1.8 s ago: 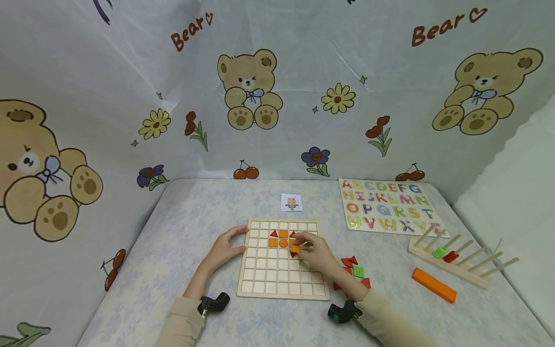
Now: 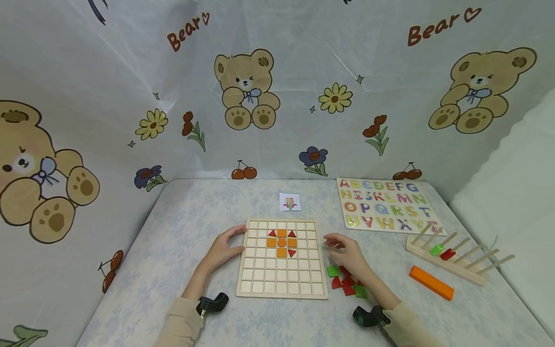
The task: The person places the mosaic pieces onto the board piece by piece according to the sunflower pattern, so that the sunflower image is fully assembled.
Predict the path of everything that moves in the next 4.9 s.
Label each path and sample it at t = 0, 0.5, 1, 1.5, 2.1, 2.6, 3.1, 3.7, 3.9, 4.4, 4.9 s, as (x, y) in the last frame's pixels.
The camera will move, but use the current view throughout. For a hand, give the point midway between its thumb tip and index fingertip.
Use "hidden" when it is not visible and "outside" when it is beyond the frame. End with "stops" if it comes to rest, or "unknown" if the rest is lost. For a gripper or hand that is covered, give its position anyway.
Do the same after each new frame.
red triangle tile: (352, 259) (352, 259) (353, 257) (353, 255) (322, 243) (284, 246) (272, 252) stops
right hand: (330, 246) (351, 253) (357, 252) (357, 250) (324, 241) (286, 245) (272, 250) (273, 250) (273, 250) (278, 248) (314, 250)

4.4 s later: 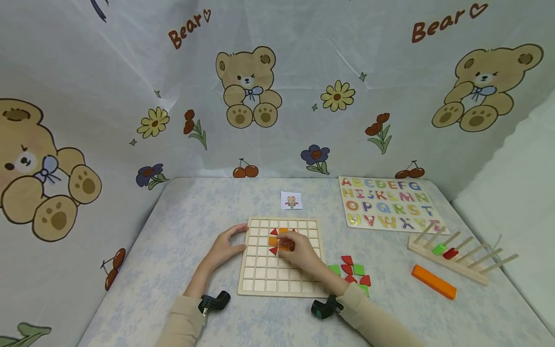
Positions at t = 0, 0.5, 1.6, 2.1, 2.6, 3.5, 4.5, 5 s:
green square tile: (335, 269) (335, 269) (334, 269) (333, 268) (332, 265) (289, 259) (284, 261) (283, 262)
right hand: (280, 247) (316, 249) (339, 264) (338, 265) (337, 263) (292, 259) (286, 260) (300, 256)

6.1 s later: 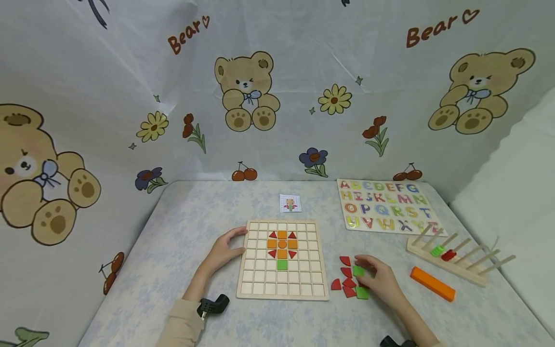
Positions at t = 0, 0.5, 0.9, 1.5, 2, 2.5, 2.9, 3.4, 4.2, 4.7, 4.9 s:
green square tile: (358, 271) (359, 270) (349, 262) (300, 263) (283, 275) stops
right hand: (359, 267) (361, 266) (350, 259) (300, 261) (283, 273) (283, 276) (289, 270) (319, 267) (358, 283) (363, 290) (363, 292)

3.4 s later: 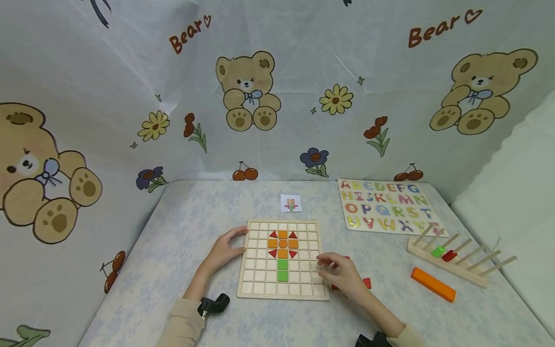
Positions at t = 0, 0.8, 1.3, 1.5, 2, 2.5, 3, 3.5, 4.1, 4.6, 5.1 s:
green square tile: (363, 292) (363, 290) (362, 292) (362, 295) (358, 290) (324, 276) (292, 279) (283, 285) stops
right hand: (320, 267) (358, 283) (364, 290) (364, 293) (359, 289) (326, 275) (293, 279) (283, 286) (282, 287) (316, 262) (349, 261)

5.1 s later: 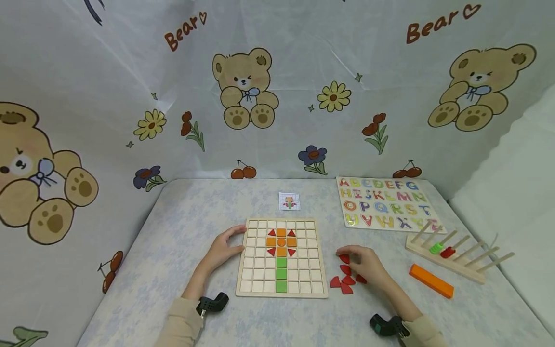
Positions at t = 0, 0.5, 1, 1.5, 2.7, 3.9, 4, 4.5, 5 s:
red quarter-circle tile: (345, 258) (342, 257) (328, 254) (296, 261) stops
red quarter-circle tile: (346, 270) (346, 270) (346, 270) (346, 270) hidden (343, 262) (343, 262) (342, 261) (339, 259)
right hand: (347, 259) (347, 256) (331, 253) (298, 259) (328, 259) (349, 256) (349, 258) (345, 261) (340, 259)

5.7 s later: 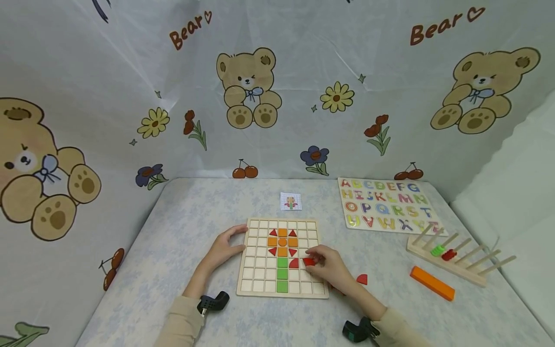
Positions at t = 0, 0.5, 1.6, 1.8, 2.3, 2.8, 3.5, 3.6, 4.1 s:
red quarter-circle tile: (336, 283) (336, 283) (336, 283) (335, 282) (335, 279) (340, 269) (338, 269) (338, 269) (324, 264)
right hand: (309, 262) (304, 263) (345, 271) (340, 276) (337, 277) (341, 268) (340, 266) (340, 266) (324, 263)

